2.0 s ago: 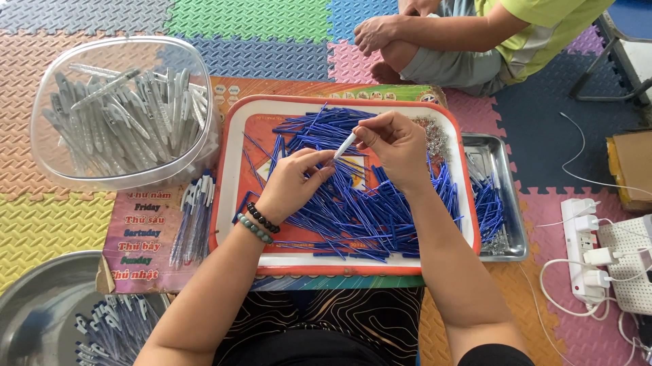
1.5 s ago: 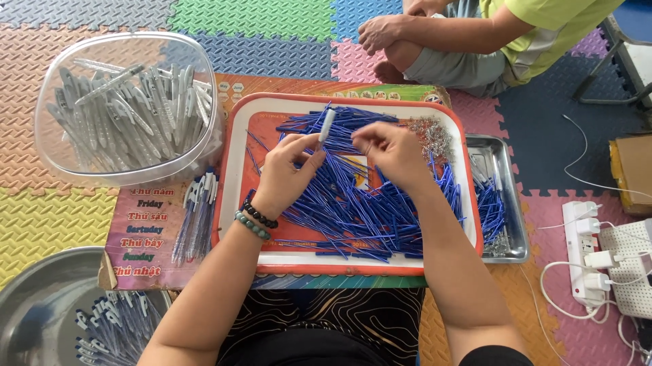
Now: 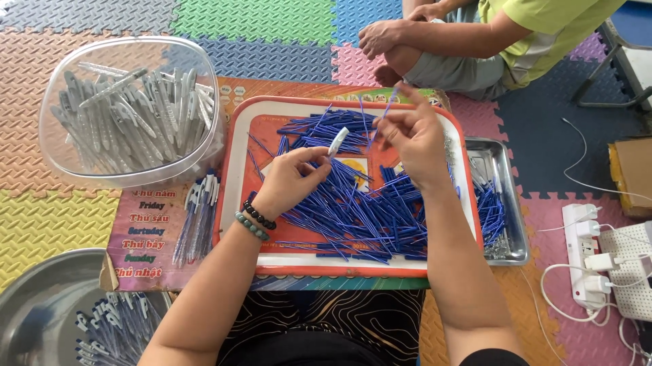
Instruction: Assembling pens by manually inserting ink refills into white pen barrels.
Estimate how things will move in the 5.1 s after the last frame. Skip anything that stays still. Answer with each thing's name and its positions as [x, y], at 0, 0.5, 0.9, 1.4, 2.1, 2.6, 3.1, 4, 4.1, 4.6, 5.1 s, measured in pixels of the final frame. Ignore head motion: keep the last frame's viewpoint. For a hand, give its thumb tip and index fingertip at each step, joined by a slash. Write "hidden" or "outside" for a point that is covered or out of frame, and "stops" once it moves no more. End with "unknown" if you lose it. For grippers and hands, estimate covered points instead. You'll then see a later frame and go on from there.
thin blue ink refill: [385, 113] [381, 116] [353, 136] hidden hidden hidden hidden hidden hidden hidden hidden
blue pen plunger: hidden hidden hidden hidden [343, 146] [377, 123] [371, 132] [366, 133] [366, 131] [360, 135] [360, 135]
left hand: [325, 168]/[327, 148] [329, 177]/[336, 156] [327, 174]/[333, 152] [323, 163]/[323, 142] [331, 171]/[327, 149] [331, 179]/[335, 160] [331, 179]/[337, 159] [328, 172]/[333, 156] [326, 171]/[332, 155] stops
right hand: [383, 121]/[401, 86] [382, 118]/[411, 83] [368, 129]/[357, 125] [379, 173]/[385, 171] [343, 149]/[346, 131] [389, 114]/[397, 111] [380, 120]/[389, 117] [371, 126]/[375, 127] [374, 125]/[372, 126] [364, 132]/[361, 131] [364, 132]/[360, 132]

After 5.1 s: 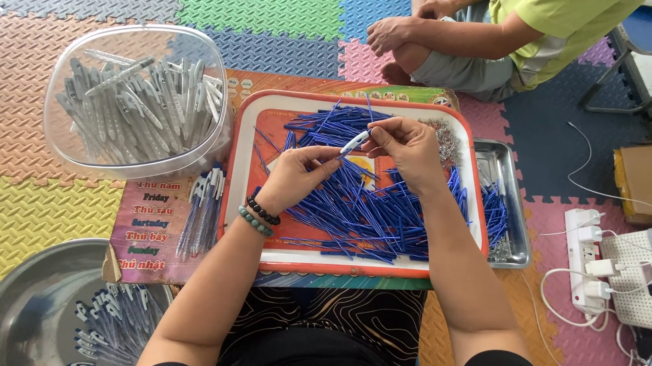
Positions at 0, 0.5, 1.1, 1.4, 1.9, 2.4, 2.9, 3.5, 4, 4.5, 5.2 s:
clear pen barrel with white clip: [338, 158] [330, 155] [200, 199] [199, 198] [206, 201] hidden hidden hidden hidden hidden hidden
clear pen barrel with white clip: hidden hidden hidden hidden hidden hidden [199, 43] [342, 166] [338, 168] [338, 169] [338, 173]
left hand: [331, 165]/[337, 150] [326, 160]/[331, 142] [201, 210]/[198, 197] [204, 207]/[200, 196] [208, 182]/[197, 167] [200, 100]/[196, 94] [202, 47]/[194, 23] [342, 172]/[348, 146] [339, 169]/[346, 144] [339, 171]/[346, 147] [339, 176]/[348, 152]
right hand: [374, 128]/[370, 128] [417, 130]/[417, 131] [405, 146]/[405, 141] [406, 148]/[406, 144] [406, 141]/[409, 140] [410, 137]/[407, 134] [398, 132]/[400, 126] [371, 129]/[373, 124] [382, 117]/[378, 120] [381, 138]/[380, 124] [382, 120]/[385, 112]

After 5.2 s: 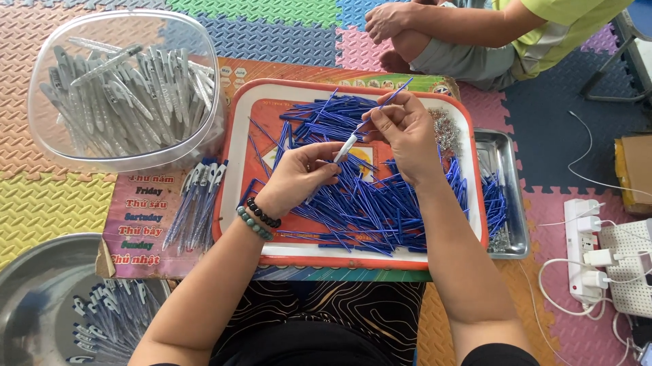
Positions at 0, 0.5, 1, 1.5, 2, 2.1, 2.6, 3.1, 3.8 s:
clear pen barrel with white clip: [333, 165] [333, 164] [332, 163] [323, 160] [321, 159] [321, 159] [309, 150] [322, 156] [328, 159]
thin blue ink refill: [383, 105] [375, 107] [356, 131] hidden hidden hidden hidden hidden hidden
blue pen plunger: hidden hidden hidden hidden [353, 146] [350, 147] [345, 145] [370, 116] [358, 131]
left hand: [334, 168]/[343, 143] [337, 169]/[344, 145] [333, 166]/[341, 139] [327, 159]/[330, 133] [322, 157]/[326, 130] [323, 157]/[325, 130] [325, 154]/[322, 130] [323, 148]/[334, 139] [328, 155]/[337, 143]
right hand: [377, 110]/[381, 102] [365, 128]/[405, 68] [370, 115]/[365, 111] [365, 184]/[359, 176] [361, 149]/[362, 142] [358, 147]/[358, 142] [353, 146]/[352, 141] [371, 116]/[373, 113] [364, 121]/[366, 116]

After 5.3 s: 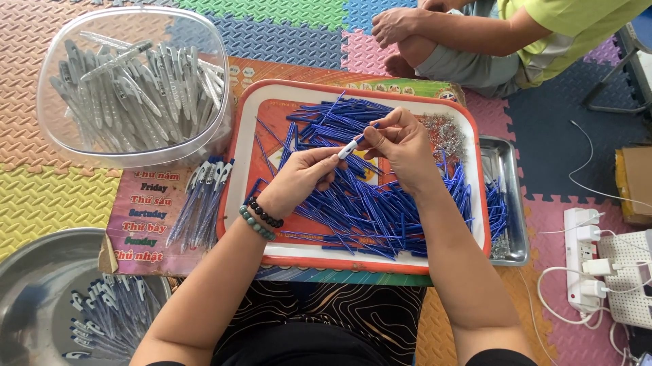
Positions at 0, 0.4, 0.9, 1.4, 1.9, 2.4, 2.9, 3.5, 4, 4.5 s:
clear pen barrel with white clip: [335, 162] [335, 162] [333, 161] [332, 164] [333, 165] [333, 166] [336, 170] [332, 178] [334, 181] [333, 184]
left hand: [332, 158]/[343, 147] [333, 159]/[343, 147] [331, 156]/[343, 147] [331, 157]/[343, 147] [331, 158]/[343, 150] [331, 158]/[344, 153] [336, 161]/[348, 150] [337, 159]/[350, 150] [339, 164]/[352, 154] [338, 166]/[353, 157]
right hand: [369, 128]/[375, 126] [366, 131]/[377, 128] [367, 129]/[362, 129] [356, 136]/[357, 145] [356, 136]/[359, 150] [360, 140]/[356, 139] [362, 138]/[365, 147] [363, 141]/[359, 139] [367, 144]/[369, 140] [366, 143]/[370, 147]

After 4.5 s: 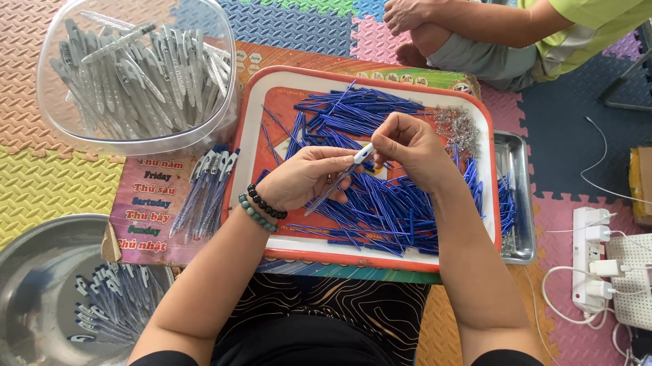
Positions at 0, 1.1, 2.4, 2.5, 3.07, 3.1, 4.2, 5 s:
left hand: [345, 160]/[360, 151] [347, 165]/[363, 157] [349, 165]/[362, 158] [347, 162]/[361, 154] [345, 161]/[359, 151] [344, 161]/[359, 151] [343, 162]/[354, 149] [223, 201]/[192, 162]
right hand: [375, 136]/[379, 141] [378, 148]/[381, 148] [368, 145]/[381, 149] [369, 139]/[377, 138] [375, 139]/[375, 141] [374, 138]/[375, 141] [380, 125]/[375, 121] [413, 97]/[408, 101]

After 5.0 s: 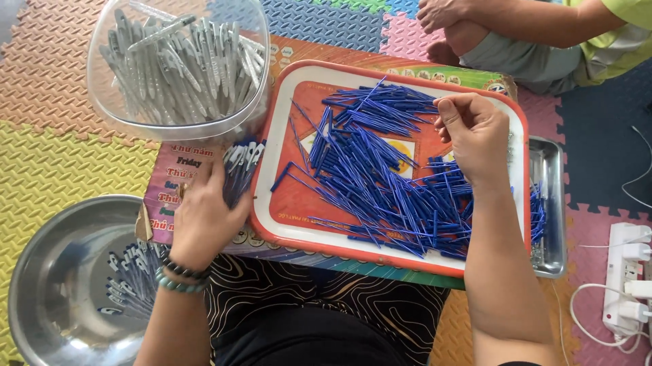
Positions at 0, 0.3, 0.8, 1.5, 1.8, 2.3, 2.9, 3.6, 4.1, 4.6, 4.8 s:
clear pen barrel with white clip: hidden hidden hidden hidden hidden hidden hidden hidden hidden [374, 147] [376, 161]
bunch of assembled pens: [235, 177] [237, 185] [235, 180] [231, 178] [232, 168] [157, 197] [146, 285] hidden hidden hidden hidden
left hand: [248, 195]/[221, 156] [244, 225]/[218, 163] [240, 213]/[211, 159] [242, 208]/[209, 155] [238, 189]/[214, 167] [173, 230]/[170, 212] [137, 288]/[93, 291] [199, 63]/[192, 61] [203, 79]/[195, 76] [374, 144]/[377, 120] [380, 162]/[386, 132]
right hand: [443, 99]/[438, 103] [438, 104]/[435, 110] [440, 107]/[437, 112] [439, 103]/[436, 109] [438, 102]/[436, 109] [458, 97]/[455, 100] [456, 126]/[456, 124] [447, 126]/[451, 126] [438, 133]/[435, 128] [429, 111]/[436, 108] [421, 110]/[431, 107]

